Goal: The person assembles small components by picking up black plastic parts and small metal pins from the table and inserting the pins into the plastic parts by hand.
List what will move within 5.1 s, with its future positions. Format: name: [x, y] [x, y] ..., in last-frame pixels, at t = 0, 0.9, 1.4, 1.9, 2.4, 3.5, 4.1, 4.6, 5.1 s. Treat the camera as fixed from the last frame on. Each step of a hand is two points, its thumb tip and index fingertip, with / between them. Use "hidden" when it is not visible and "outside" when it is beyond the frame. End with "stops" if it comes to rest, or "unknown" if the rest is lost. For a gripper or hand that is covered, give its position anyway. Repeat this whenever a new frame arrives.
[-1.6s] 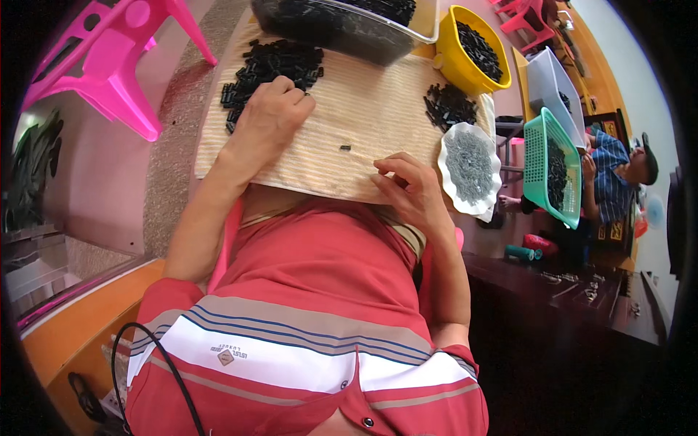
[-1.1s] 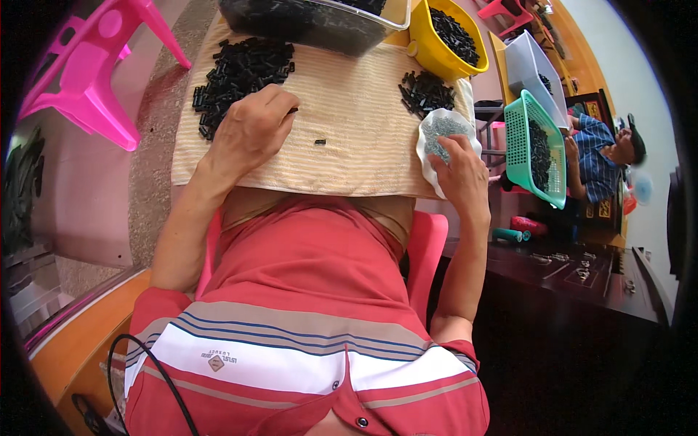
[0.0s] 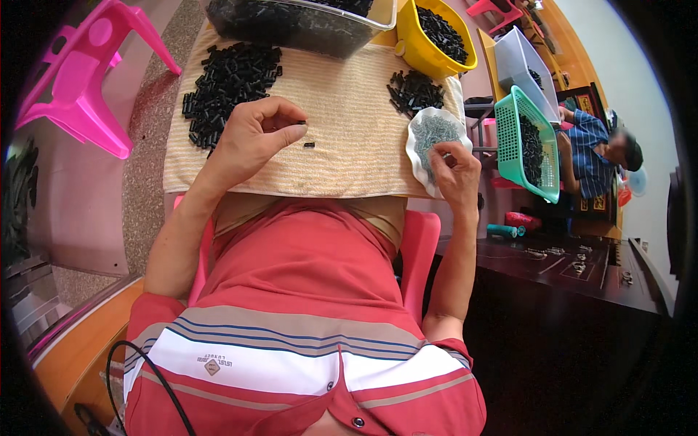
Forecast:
small black plastic part: [301, 122] [314, 128] [315, 129] [322, 135] [324, 137] [292, 107] [310, 127] [320, 142] [322, 149]
small black plastic part: [309, 144] hidden hidden hidden hidden [312, 143] [333, 134] [329, 139] [327, 149]
tiny metal pin: hidden hidden [370, 167] [328, 138] [327, 139] hidden hidden hidden hidden
left hand: [302, 132]/[303, 122] [308, 132]/[313, 124] [309, 130]/[312, 125] [313, 134]/[318, 130] [314, 134]/[316, 130] [285, 112]/[289, 99] [304, 128]/[308, 120] [317, 145]/[315, 135] [320, 154]/[314, 143]
right hand: [432, 154]/[435, 149] [417, 156]/[417, 149] [382, 157]/[380, 153] [327, 144]/[336, 135] [324, 146]/[333, 136] [320, 147]/[313, 139] [337, 141]/[331, 130] [330, 144]/[330, 138] [330, 147]/[327, 147]

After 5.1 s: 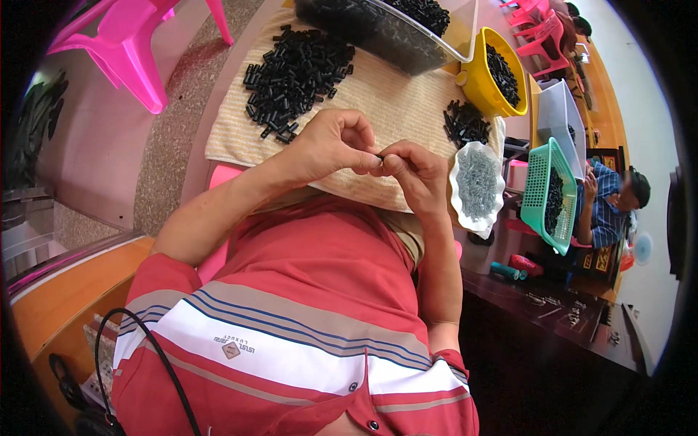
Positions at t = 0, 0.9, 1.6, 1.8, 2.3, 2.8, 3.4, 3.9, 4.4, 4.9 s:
small black plastic part: [378, 157] [379, 163] [383, 166] [382, 166] [385, 154] [384, 153] [397, 150] [532, 83] hidden hidden
small black plastic part: [382, 158] [382, 163] [386, 166] [385, 168] [388, 155] [386, 154] [399, 150] [534, 83] hidden hidden
left hand: [377, 162]/[373, 149] [377, 171]/[362, 159] [376, 170]/[364, 163] [379, 172]/[367, 164] [377, 162]/[363, 153] [378, 154]/[361, 146] [384, 159]/[370, 152] [376, 152]/[369, 149] [379, 162]/[373, 158] [382, 166]/[375, 160]
right hand: [386, 157]/[382, 156] [384, 163]/[387, 166] [391, 164]/[387, 167] [389, 165]/[386, 169] [385, 161]/[389, 151] [371, 163]/[390, 141] [393, 157]/[409, 141] [522, 83]/[535, 84] [401, 110]/[406, 103] [357, 85]/[358, 66]

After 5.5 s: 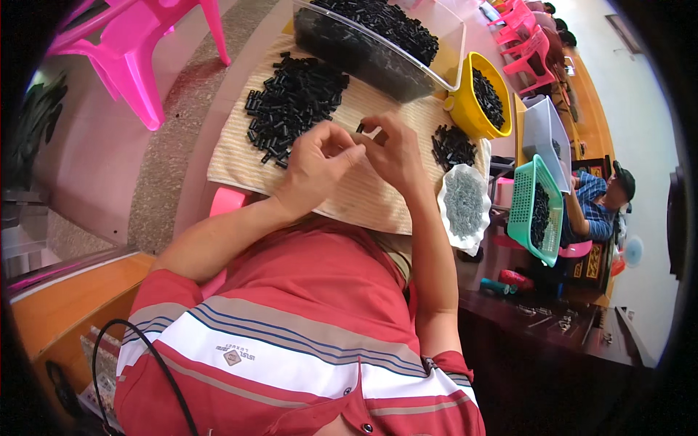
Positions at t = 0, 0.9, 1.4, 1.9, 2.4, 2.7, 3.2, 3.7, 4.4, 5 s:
small black plastic part: [360, 129] [367, 161] [369, 169] [370, 173] [371, 175] [371, 176] [371, 178] stops
left hand: [362, 152]/[353, 150] [364, 163]/[367, 157] [367, 173]/[369, 166] [368, 179]/[370, 172] [368, 181]/[369, 174] [369, 182]/[369, 175] [370, 183]/[370, 176] stops
right hand: [359, 138]/[367, 127] [444, 192]/[450, 182] [451, 198]/[456, 192] [451, 196]/[453, 192] [450, 195]/[451, 192] [449, 197]/[447, 192] [449, 198]/[448, 195] [457, 191]/[460, 183] [459, 193]/[460, 188] [467, 197]/[468, 192]

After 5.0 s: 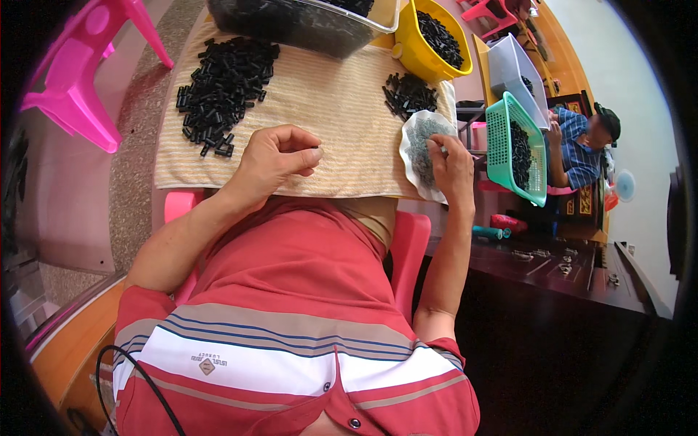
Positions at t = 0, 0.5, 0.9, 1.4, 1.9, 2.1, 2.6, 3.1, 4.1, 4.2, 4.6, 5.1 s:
small black plastic part: [320, 147] [320, 148] [321, 149] [323, 153] [338, 155] [334, 153] [332, 156] [333, 152] [329, 149] [328, 151] [330, 156] [339, 173]
tiny metal pin: hidden hidden hidden [421, 152] [343, 153] [339, 151] [334, 155] [336, 151] [331, 148] [329, 149] hidden hidden
left hand: [318, 154]/[318, 146] [319, 155]/[319, 147] [319, 156]/[319, 148] [323, 157]/[322, 150] [330, 155]/[331, 152] [326, 153]/[329, 151] [325, 156]/[327, 154] [324, 149]/[325, 147] [323, 150]/[321, 148] [321, 151]/[318, 148] [324, 161]/[321, 155] [336, 182]/[335, 170]
right hand: [434, 145]/[435, 139] [436, 149]/[438, 142] [437, 145]/[440, 142] [427, 141]/[431, 136] [347, 151]/[356, 142] [340, 153]/[349, 146] [333, 162]/[337, 153] [333, 159]/[337, 151] [335, 149]/[338, 143] [334, 152]/[334, 145] [335, 150]/[333, 144] [273, 99]/[278, 86]

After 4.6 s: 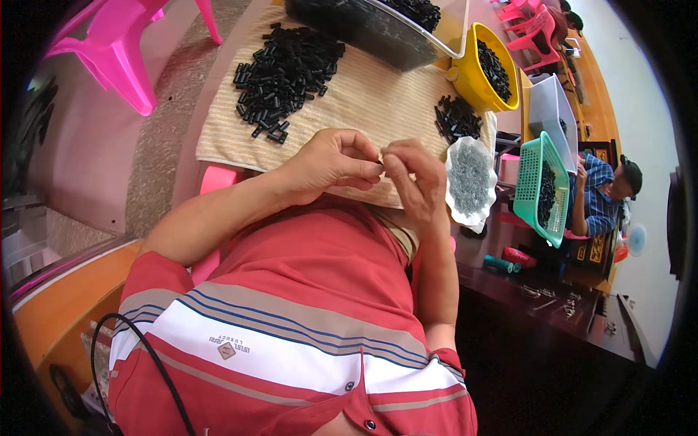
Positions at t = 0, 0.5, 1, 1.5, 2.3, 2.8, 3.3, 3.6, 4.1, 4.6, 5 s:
small black plastic part: [381, 163] [389, 182] [390, 182] [393, 190] [387, 174] [385, 168] [384, 170] [382, 169] [383, 165] stops
left hand: [375, 168]/[372, 161] [385, 190]/[386, 179] [386, 191]/[388, 179] [390, 201]/[390, 189] [384, 180]/[380, 175] [379, 175]/[374, 168] [380, 176]/[374, 171] [378, 176]/[374, 171] [376, 173]/[372, 167] stops
right hand: [387, 159]/[385, 153] [331, 96]/[336, 85] [335, 105]/[342, 92] [314, 112]/[311, 98] [407, 33]/[404, 22] [387, 25]/[380, 12] outside outside outside outside outside

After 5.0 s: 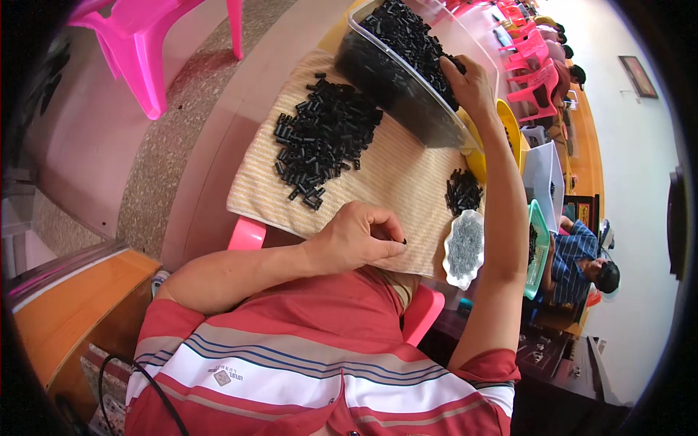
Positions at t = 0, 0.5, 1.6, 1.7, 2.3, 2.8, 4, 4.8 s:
small black plastic part: [405, 242] [402, 235] [396, 218] [396, 219] [392, 211] [391, 211] [391, 215] [391, 218]
handful of black plastic parts: [457, 65] [496, 85] [409, 194] [409, 195] [412, 201] stops
left hand: [399, 247]/[395, 244] [397, 244]/[394, 238] [394, 227]/[390, 222] [394, 227]/[390, 222] [390, 219]/[386, 214] [391, 220]/[385, 214] [389, 222]/[385, 217] [389, 225]/[384, 220]
right hand: [443, 58]/[452, 67] [477, 74]/[482, 75] [399, 202]/[414, 180] [399, 204]/[414, 181] [417, 211]/[431, 197] [432, 215]/[430, 205] [431, 208]/[430, 197] [422, 186]/[420, 176]

